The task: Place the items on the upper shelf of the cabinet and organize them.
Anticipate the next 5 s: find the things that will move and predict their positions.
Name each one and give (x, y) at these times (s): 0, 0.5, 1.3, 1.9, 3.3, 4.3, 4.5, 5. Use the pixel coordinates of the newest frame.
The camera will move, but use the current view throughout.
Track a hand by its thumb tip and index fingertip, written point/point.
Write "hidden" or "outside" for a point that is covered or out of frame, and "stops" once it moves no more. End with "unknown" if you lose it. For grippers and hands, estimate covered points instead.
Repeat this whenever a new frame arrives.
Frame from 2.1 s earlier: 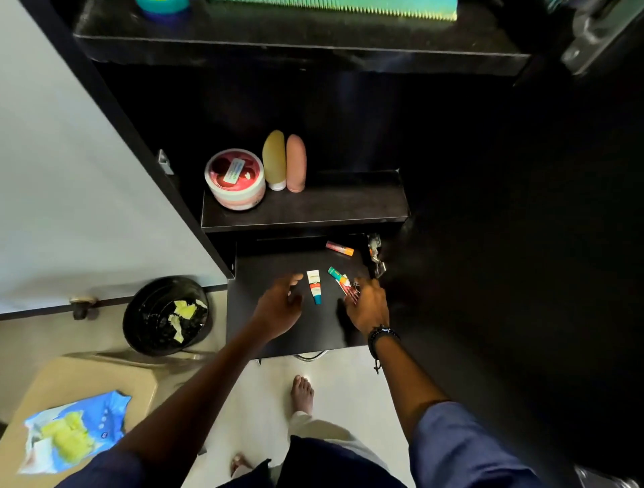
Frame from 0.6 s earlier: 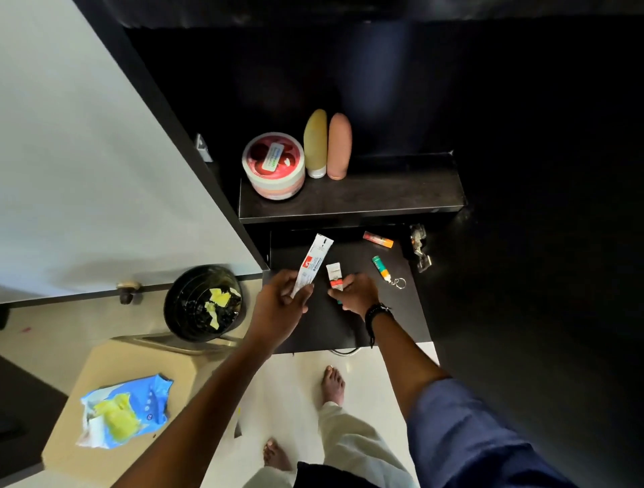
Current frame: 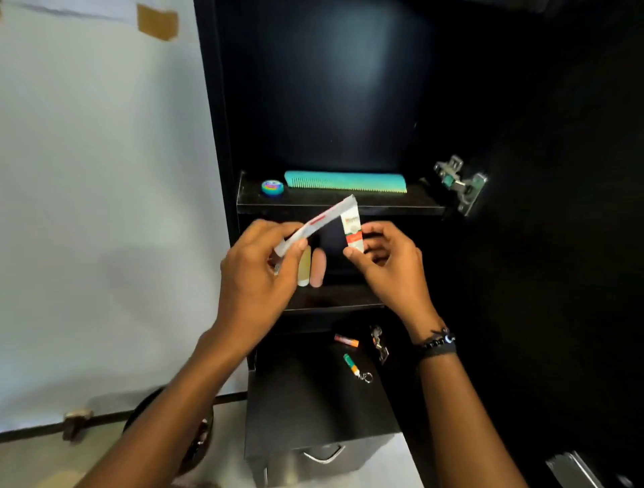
long white ointment tube: (316, 222) (302, 152) (293, 168) (281, 169) stops
small white and orange tube with teal cap: (353, 232) (316, 170) stops
green and orange keychain stick: (352, 365) (352, 365) (352, 365) (352, 365) (327, 361) (302, 266) (306, 183) (296, 184)
red lip balm with orange cap: (346, 340) (346, 340) (346, 340) (346, 340) (346, 340) (332, 275) (341, 216) (341, 108)
left hand: (302, 242)/(304, 222) (293, 165)/(283, 143) (291, 174)/(284, 151) (309, 237)/(309, 214) (320, 356)/(322, 348) (304, 262)/(309, 243) (306, 181)/(310, 162) (290, 169)/(300, 133)
right hand: (347, 252)/(357, 235) (325, 175)/(322, 159) (327, 176)/(328, 171) (344, 234)/(341, 230) (330, 353)/(329, 349) (327, 283)/(330, 274) (337, 224)/(343, 215) (330, 110)/(336, 108)

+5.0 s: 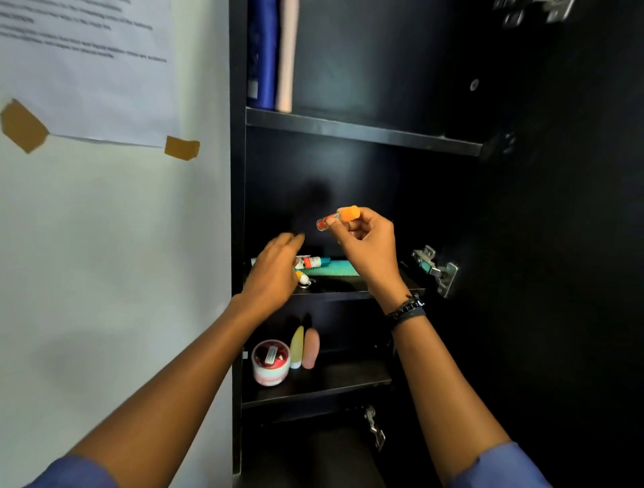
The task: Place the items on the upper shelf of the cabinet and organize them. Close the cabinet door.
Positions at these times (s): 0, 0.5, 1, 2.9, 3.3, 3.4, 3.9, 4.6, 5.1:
red lip balm with orange cap: (338, 217) (349, 80) (317, 83) hidden hidden hidden hidden hidden hidden
black mirrored cabinet door: (553, 267) (553, 267) (553, 267) hidden (594, 350) (588, 352) (547, 353) (354, 341) (327, 298)
left hand: (291, 262)/(299, 231) (294, 222)/(297, 195) (291, 210)/(289, 180) outside/(480, 461) outside outside outside outside/(312, 486) (253, 445)/(254, 434)
right hand: (330, 220)/(334, 219) (339, 77)/(346, 84) (307, 79)/(321, 87) unknown

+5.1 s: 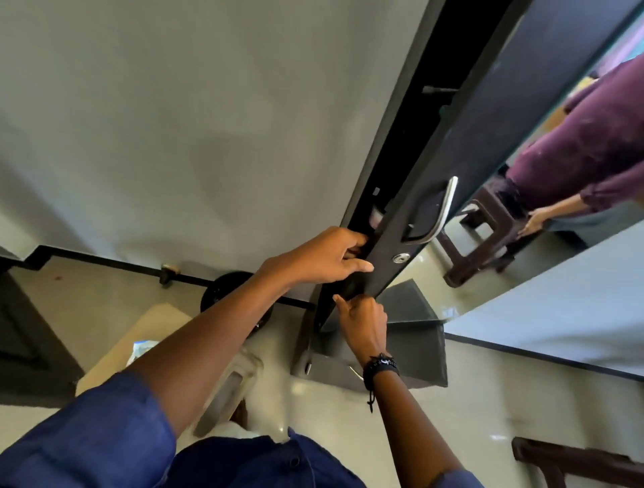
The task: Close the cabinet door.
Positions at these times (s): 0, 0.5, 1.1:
black mirrored cabinet door: (498, 161) (494, 149) (491, 145)
left hand: (371, 267)/(372, 260) (364, 226)/(349, 219) (365, 199)/(343, 202)
right hand: (337, 294)/(347, 318) (335, 261)/(344, 283) (334, 241)/(341, 262)

